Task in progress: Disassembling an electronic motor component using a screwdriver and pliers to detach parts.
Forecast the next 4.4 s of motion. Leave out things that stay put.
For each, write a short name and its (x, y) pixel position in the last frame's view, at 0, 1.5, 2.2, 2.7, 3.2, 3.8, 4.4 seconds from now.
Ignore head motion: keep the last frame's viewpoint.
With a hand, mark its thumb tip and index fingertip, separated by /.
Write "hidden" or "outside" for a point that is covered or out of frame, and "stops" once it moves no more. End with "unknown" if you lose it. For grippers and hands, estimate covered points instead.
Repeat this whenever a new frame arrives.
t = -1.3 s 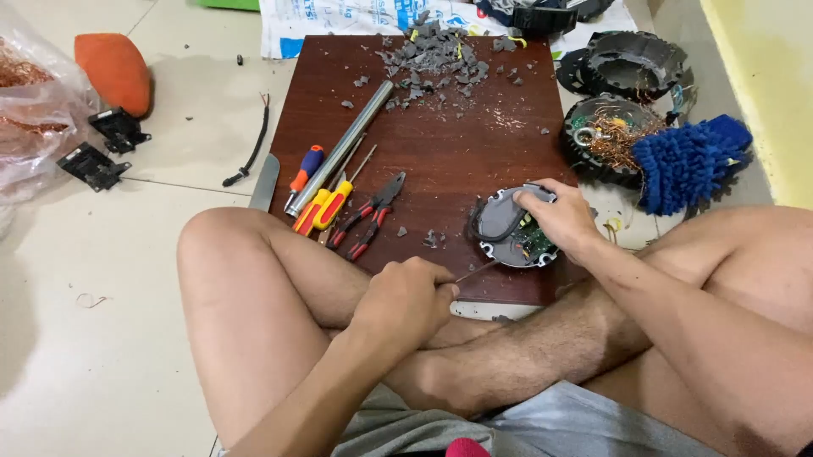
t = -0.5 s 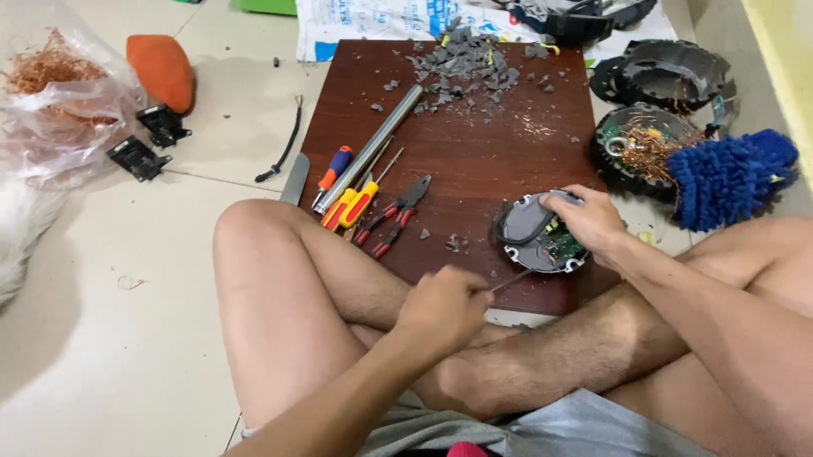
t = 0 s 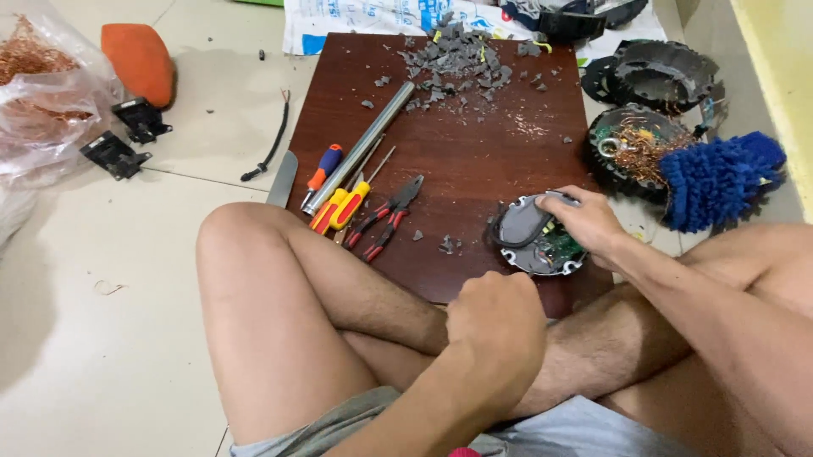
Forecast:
round motor housing with circuit board and black cable: (540, 235) (547, 216) (552, 214) (547, 211) (549, 212) (539, 216) (545, 220)
small gray chunk of potting compound: hidden hidden hidden hidden (565, 141) (498, 135) (498, 135)
left hand: (513, 319)/(509, 322) (455, 267)/(472, 256) (456, 272)/(467, 258) (452, 272)/(464, 258) (454, 288)/(467, 273) (471, 262)/(480, 261) (468, 270)/(487, 264)
right hand: (544, 203)/(541, 203) (548, 184)/(559, 184) (534, 256)/(554, 236) (540, 240)/(557, 231) (548, 117)/(570, 109) (551, 212)/(565, 189) (559, 209)/(566, 189)

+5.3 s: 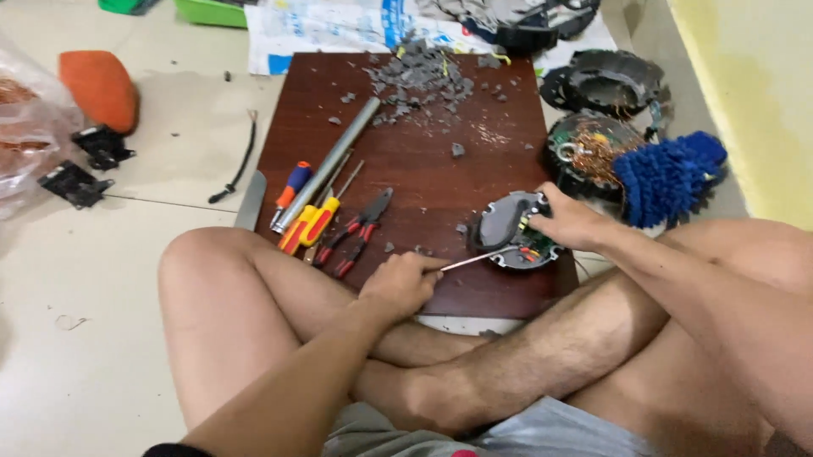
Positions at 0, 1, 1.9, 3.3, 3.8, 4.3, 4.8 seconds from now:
round motor housing with circuit board and black cable: (520, 230) (517, 220) (518, 216) (520, 224) (525, 211) (524, 217) (525, 222)
blue-handled screwdriver: (445, 268) (438, 272) (437, 269) (467, 272) (488, 277) (509, 282) (494, 283)
left hand: (436, 277)/(447, 270) (434, 288)/(429, 271) (430, 285)/(432, 273) (451, 284)/(460, 286) (517, 273)/(517, 271) (504, 316)/(503, 300) (485, 309)/(487, 293)
right hand: (529, 220)/(533, 201) (524, 235)/(532, 232) (517, 225)/(532, 225) (549, 213)/(553, 191) (551, 170)/(550, 181) (552, 177)/(550, 195) (555, 182)/(554, 200)

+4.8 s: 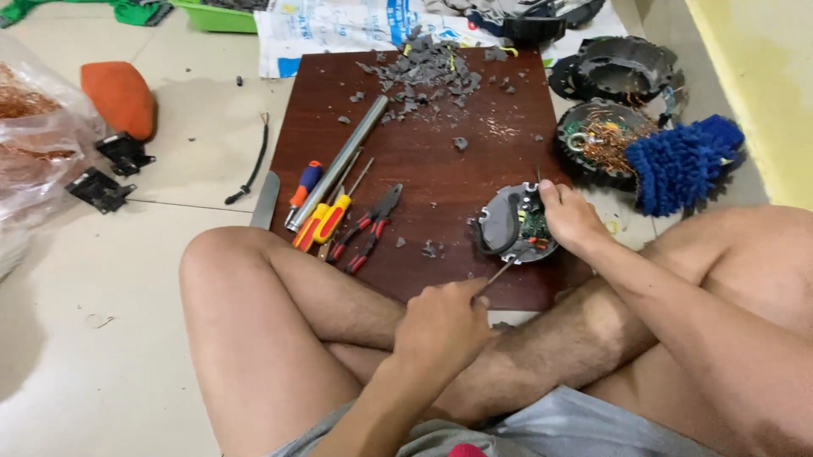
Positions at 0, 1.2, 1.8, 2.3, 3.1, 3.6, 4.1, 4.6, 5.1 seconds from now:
round motor housing with circuit board and black cable: (520, 225) (521, 234) (516, 226) (522, 225) (521, 232) (510, 239) (511, 234) stops
blue-handled screwdriver: (488, 283) hidden (467, 282) (455, 264) (459, 279) (450, 291) (440, 273) stops
left hand: (479, 308)/(482, 293) (487, 285)/(489, 293) (451, 313)/(458, 284) (448, 269)/(437, 276) (448, 281)/(438, 302) (438, 300)/(427, 310) (431, 281)/(422, 294) stops
right hand: (548, 185)/(548, 203) (528, 198)/(533, 201) (534, 189)/(539, 209) (535, 189)/(536, 194) (538, 195)/(543, 199) (521, 257)/(530, 243) (514, 244)/(524, 242) (512, 246)/(521, 233) (521, 237)/(526, 228)

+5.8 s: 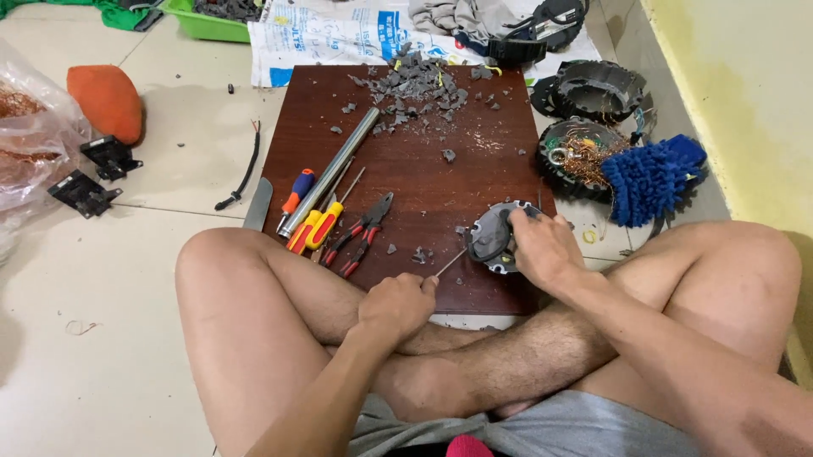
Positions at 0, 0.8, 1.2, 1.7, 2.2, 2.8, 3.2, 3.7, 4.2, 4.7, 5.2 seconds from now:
round motor housing with circuit board and black cable: (504, 236) (498, 239) (515, 239) (508, 243) (501, 250) (504, 266) (509, 261) (512, 247) (516, 238) (514, 242) (495, 238)
blue-handled screwdriver: (437, 275) (435, 274) (436, 275) (435, 274) (467, 279) (480, 293) (489, 302) (492, 289) (483, 292) (475, 294) (446, 301)
left hand: (430, 281)/(421, 296) (429, 282)/(420, 294) (430, 284)/(422, 293) (426, 283)/(418, 291) (450, 290)/(462, 286) (469, 290)/(458, 287) (473, 334)/(472, 333) (477, 302)/(487, 303) (550, 290)/(532, 293) (497, 329)/(474, 317) (435, 338)/(439, 307)
right hand: (524, 246)/(519, 235) (499, 254)/(493, 212) (551, 188)/(548, 197) (537, 202)/(544, 222) (527, 207)/(508, 210) (520, 211)/(503, 223) (530, 202)/(537, 242) (541, 191)/(533, 228) (549, 192)/(543, 231) (531, 252)/(528, 204) (503, 233)/(519, 213)

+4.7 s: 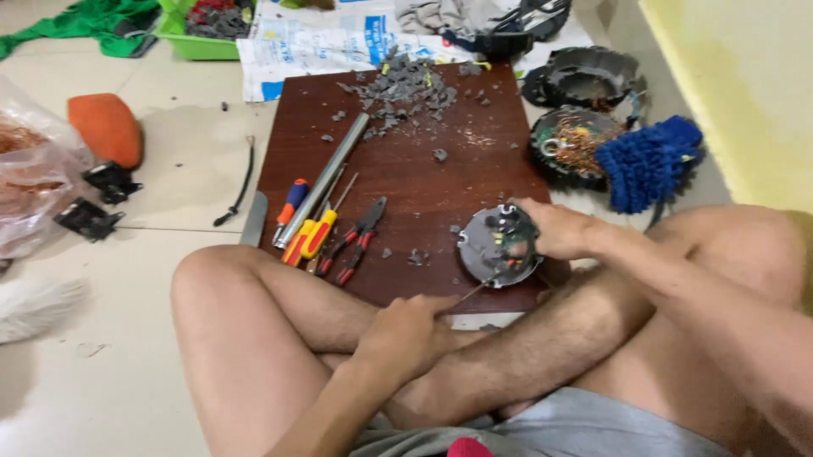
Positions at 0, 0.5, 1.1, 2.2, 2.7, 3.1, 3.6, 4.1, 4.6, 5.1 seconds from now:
round motor housing with circuit board and black cable: (500, 245) (480, 242) (481, 247) (487, 236) (491, 229) (490, 256) (483, 266) (480, 257) (481, 256) (490, 254)
blue-handled screwdriver: (457, 302) (430, 310) (441, 292) hidden (456, 283) (452, 299) (448, 319) (449, 310) (450, 301) (451, 292)
left hand: (480, 338)/(459, 325) (419, 350)/(424, 317) (430, 318)/(437, 302) (476, 298)/(482, 295) (445, 308)/(452, 297) (463, 300)/(472, 305) (424, 362)/(437, 322) (449, 310)/(449, 303) (442, 300)/(446, 302) (424, 317)/(442, 298)
right hand: (518, 254)/(513, 205) (487, 237)/(504, 215) (500, 252)/(510, 224) (503, 238)/(514, 215) (503, 230)/(516, 208) (472, 210)/(490, 222) (480, 220)/(497, 221) (472, 210)/(487, 219) (476, 211)/(490, 225) (490, 208)/(502, 218)

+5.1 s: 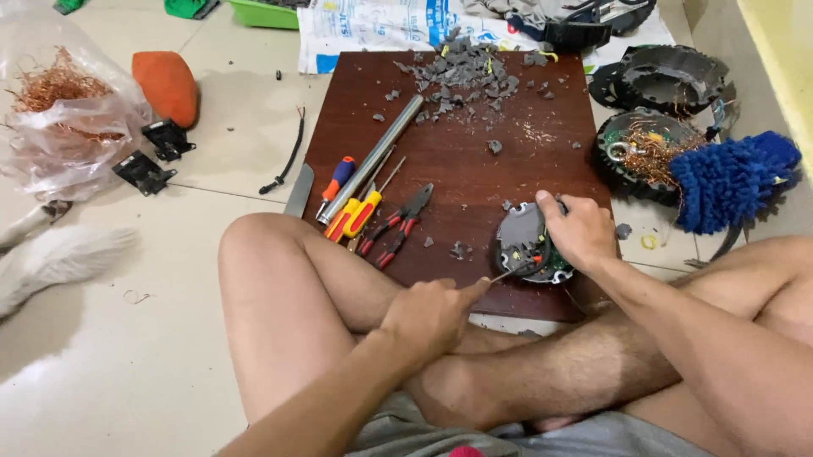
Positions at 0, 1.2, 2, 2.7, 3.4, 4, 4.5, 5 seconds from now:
round motor housing with circuit board and black cable: (533, 245) (528, 233) (520, 230) stops
blue-handled screwdriver: (492, 281) (415, 222) (482, 228) stops
red and black pliers: (400, 222) (400, 222) (400, 222) (400, 222) (410, 208) (469, 224) (474, 224) (481, 227)
left hand: (463, 303)/(482, 286) (410, 245)/(408, 232) (519, 256)/(477, 224) (445, 263)/(425, 247) (396, 240)/(383, 215) (431, 228)/(436, 207) (444, 226)/(446, 202) (446, 233)/(451, 208)
right hand: (539, 197)/(549, 209) (555, 225)/(568, 227) (564, 228)/(553, 214) (537, 221)/(549, 210) (531, 226)/(544, 207) (545, 226)/(556, 209) stops

